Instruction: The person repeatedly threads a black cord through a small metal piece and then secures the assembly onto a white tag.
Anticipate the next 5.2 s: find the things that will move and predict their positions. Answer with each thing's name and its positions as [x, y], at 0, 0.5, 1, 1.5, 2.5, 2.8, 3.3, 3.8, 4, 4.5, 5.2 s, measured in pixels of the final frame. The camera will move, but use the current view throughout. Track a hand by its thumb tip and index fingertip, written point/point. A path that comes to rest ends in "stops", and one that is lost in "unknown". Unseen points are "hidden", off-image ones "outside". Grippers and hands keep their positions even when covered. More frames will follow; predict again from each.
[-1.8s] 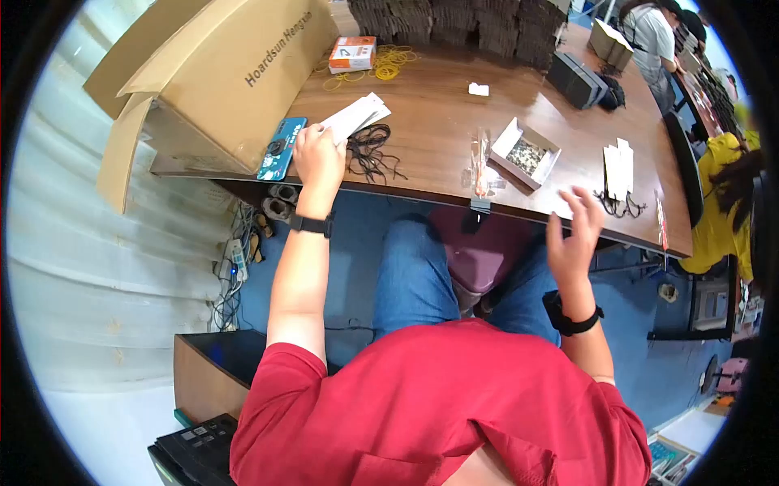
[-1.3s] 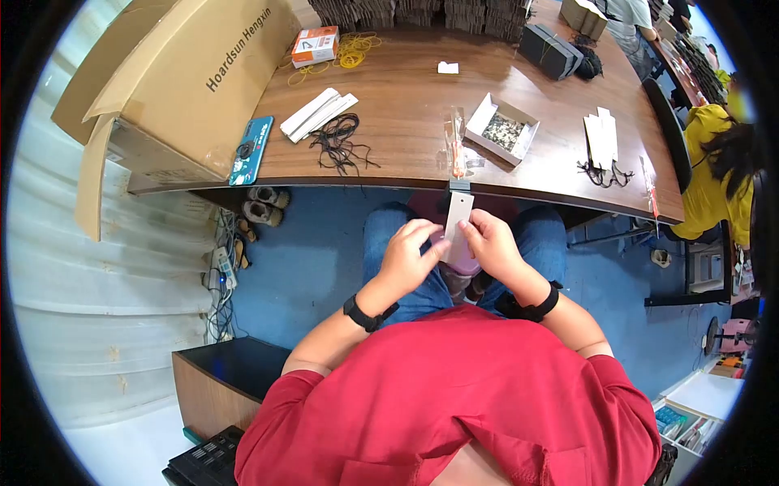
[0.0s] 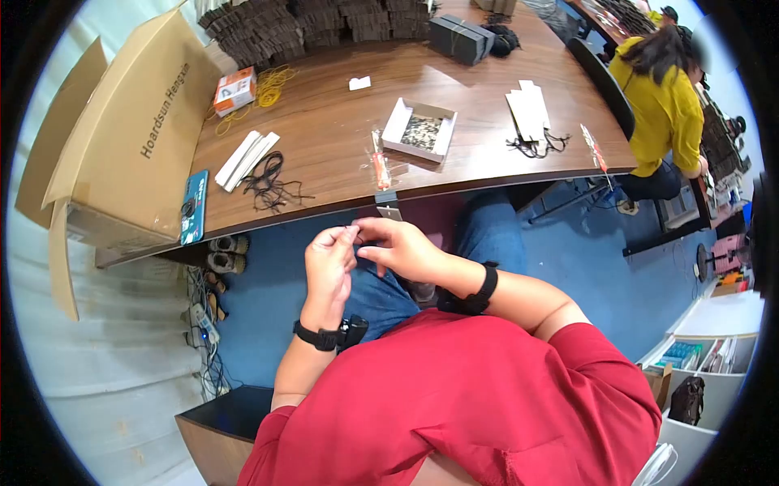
single black cord: hidden hidden hidden [133, 187] [206, 217] [162, 276] [362, 206] [386, 201] [385, 201] stops
bundle of black cords: [270, 182] [270, 182] [270, 182] [270, 182] [291, 161] [302, 143] [306, 135] stops
small metal piece: hidden hidden hidden hidden hidden hidden [370, 208] [391, 202] [390, 202] stops
left hand: [347, 228]/[351, 231] [334, 232]/[329, 221] [377, 202]/[376, 200] [106, 197]/[111, 181] [195, 217]/[204, 217] [162, 274]/[170, 276] [353, 209]/[358, 205] [377, 207]/[382, 201] [375, 207]/[382, 201] [376, 205]/[383, 199] [367, 205]/[372, 206]
right hand: [362, 252]/[356, 233] [413, 223]/[415, 222] [414, 169]/[419, 169] [433, 121]/[434, 125] [300, 129]/[298, 134] [314, 104]/[313, 108] [383, 197]/[374, 177] [405, 190]/[391, 172] [400, 193]/[385, 178] [395, 192]/[387, 181] [391, 206]/[381, 194]

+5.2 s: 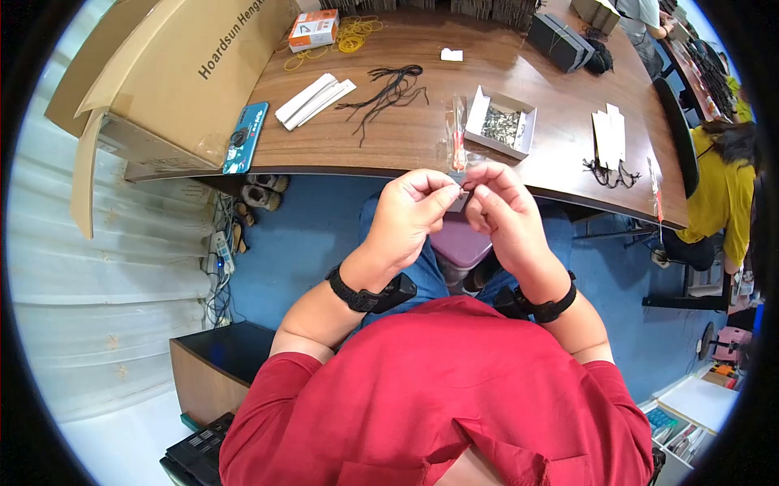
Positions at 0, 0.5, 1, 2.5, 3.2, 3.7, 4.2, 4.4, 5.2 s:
single black cord: [464, 186] [433, 221] [442, 219] [466, 204] [467, 200] [459, 209] [468, 216] [470, 220] [462, 204]
small metal piece: [466, 191] [440, 226] [446, 223] hidden hidden hidden hidden hidden hidden
left hand: [451, 187]/[454, 189] [364, 151]/[370, 150] [372, 162]/[372, 164] [463, 206]/[463, 207] [452, 203]/[449, 201] [455, 215]/[458, 212] [460, 219]/[463, 214] [461, 224]/[466, 220] [451, 205]/[455, 204]
right hand: [474, 196]/[465, 179] [491, 241]/[486, 243] [519, 234]/[512, 231] [481, 207]/[479, 189] [485, 205]/[489, 199] [469, 216]/[469, 209] [472, 215]/[470, 221] [477, 216]/[477, 228] [470, 210]/[474, 203]

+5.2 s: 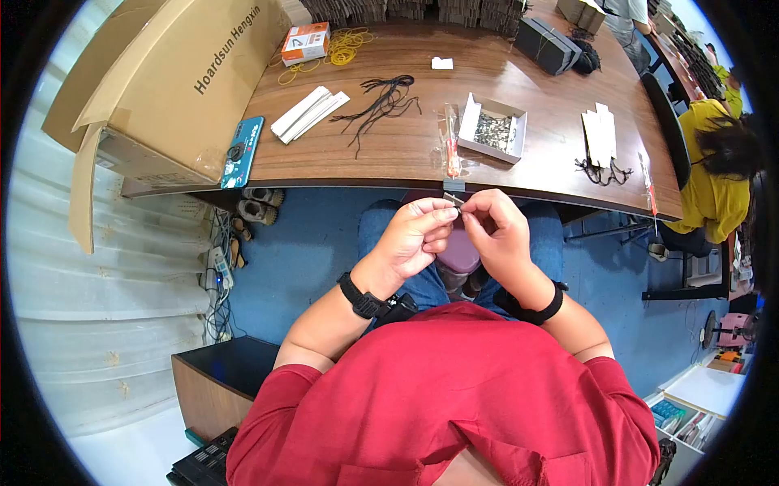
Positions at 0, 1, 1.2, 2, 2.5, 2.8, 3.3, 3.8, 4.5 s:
white paper tag: [453, 200] [453, 200] [453, 200] [453, 200] [453, 200] [453, 200] [453, 200] [449, 201] [438, 206]
single black cord: [459, 209] [466, 219] [467, 218] [460, 230] [452, 229] [454, 225] [453, 212] stops
left hand: [448, 211]/[452, 210] [456, 222]/[459, 216] [455, 222]/[459, 216] [432, 216]/[431, 219] [444, 223]/[446, 226] [448, 219]/[450, 216] [445, 209]/[445, 204] [450, 216]/[454, 216] [444, 223]/[448, 221]
right hand: [467, 215]/[470, 208] [474, 223]/[475, 224] [483, 218]/[479, 223] [493, 227]/[496, 220] [459, 234]/[462, 227] [459, 230]/[461, 232] [462, 208]/[461, 212] [465, 210]/[462, 194] [458, 214]/[464, 209]

